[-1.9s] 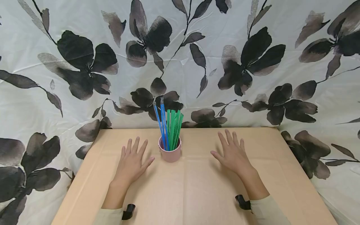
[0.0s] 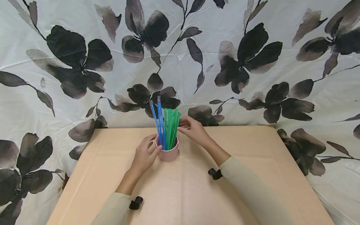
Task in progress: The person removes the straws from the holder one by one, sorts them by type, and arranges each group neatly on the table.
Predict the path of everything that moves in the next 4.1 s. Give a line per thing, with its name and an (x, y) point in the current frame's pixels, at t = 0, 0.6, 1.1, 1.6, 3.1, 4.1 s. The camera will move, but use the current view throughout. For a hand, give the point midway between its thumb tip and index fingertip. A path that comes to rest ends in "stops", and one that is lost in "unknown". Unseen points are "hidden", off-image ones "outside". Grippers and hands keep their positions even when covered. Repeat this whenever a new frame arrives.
green wrapped straw: (175, 133) (176, 133) (175, 131) (178, 125) (202, 131) (192, 154)
right hand: (177, 125) (176, 125) (176, 123) (180, 115) (202, 116) (191, 139)

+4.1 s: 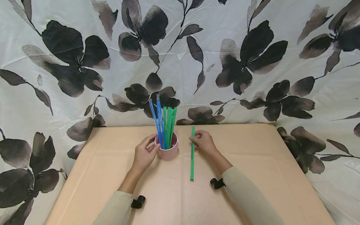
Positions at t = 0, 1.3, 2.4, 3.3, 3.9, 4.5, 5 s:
green wrapped straw: (192, 154) (184, 159) (186, 159) (185, 157) (182, 165) stops
right hand: (191, 138) (184, 146) (186, 149) (183, 148) (183, 132) (174, 122) (171, 123)

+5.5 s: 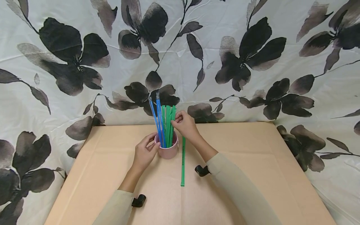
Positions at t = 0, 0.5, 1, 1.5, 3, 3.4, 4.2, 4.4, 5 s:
green wrapped straw: (172, 127) (175, 123) (185, 118) (196, 116) (197, 146) (192, 153) (190, 160) stops
right hand: (173, 120) (175, 114) (185, 106) (198, 103) (194, 131) (191, 138) (189, 146) stops

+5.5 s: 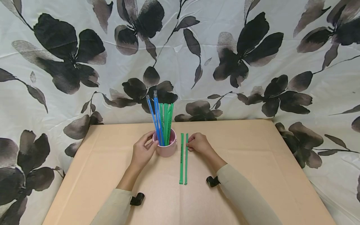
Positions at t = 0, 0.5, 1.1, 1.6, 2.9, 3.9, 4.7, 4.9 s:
green wrapped straw: (186, 159) (187, 159) (187, 159) (190, 152) stops
green wrapped straw: hidden hidden hidden hidden (170, 124) (179, 113) (200, 105) (203, 112)
right hand: (186, 145) (186, 145) (187, 149) (186, 138) (169, 118) (179, 105) (203, 97) (205, 102)

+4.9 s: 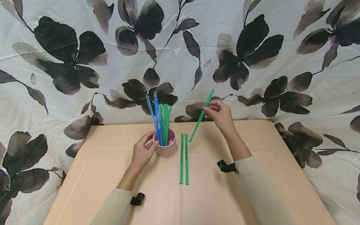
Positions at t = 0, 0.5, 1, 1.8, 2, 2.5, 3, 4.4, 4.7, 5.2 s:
green wrapped straw: (202, 116) (202, 129) (203, 129) (198, 143) (197, 147) (194, 152) (193, 155) (194, 155) (193, 158) (193, 158)
left hand: (155, 137) (156, 137) (159, 130) (158, 132) (157, 134) stops
right hand: (204, 106) (203, 119) (198, 119) (194, 133) (193, 136) (192, 141) (191, 144) (192, 143) (192, 141) (183, 130)

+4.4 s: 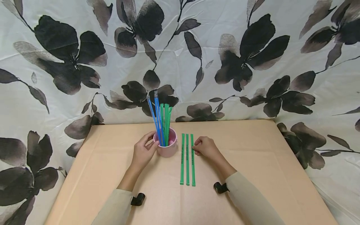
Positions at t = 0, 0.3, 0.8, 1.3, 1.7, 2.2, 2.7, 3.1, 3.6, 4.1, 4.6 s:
green wrapped straw: hidden hidden hidden hidden (167, 129) (168, 130) (172, 127) (177, 121) (182, 114) (194, 121) (202, 134)
right hand: (192, 147) (192, 144) (184, 133) (171, 123) (166, 123) (167, 124) (171, 119) (177, 110) (184, 100) (196, 107) (203, 120)

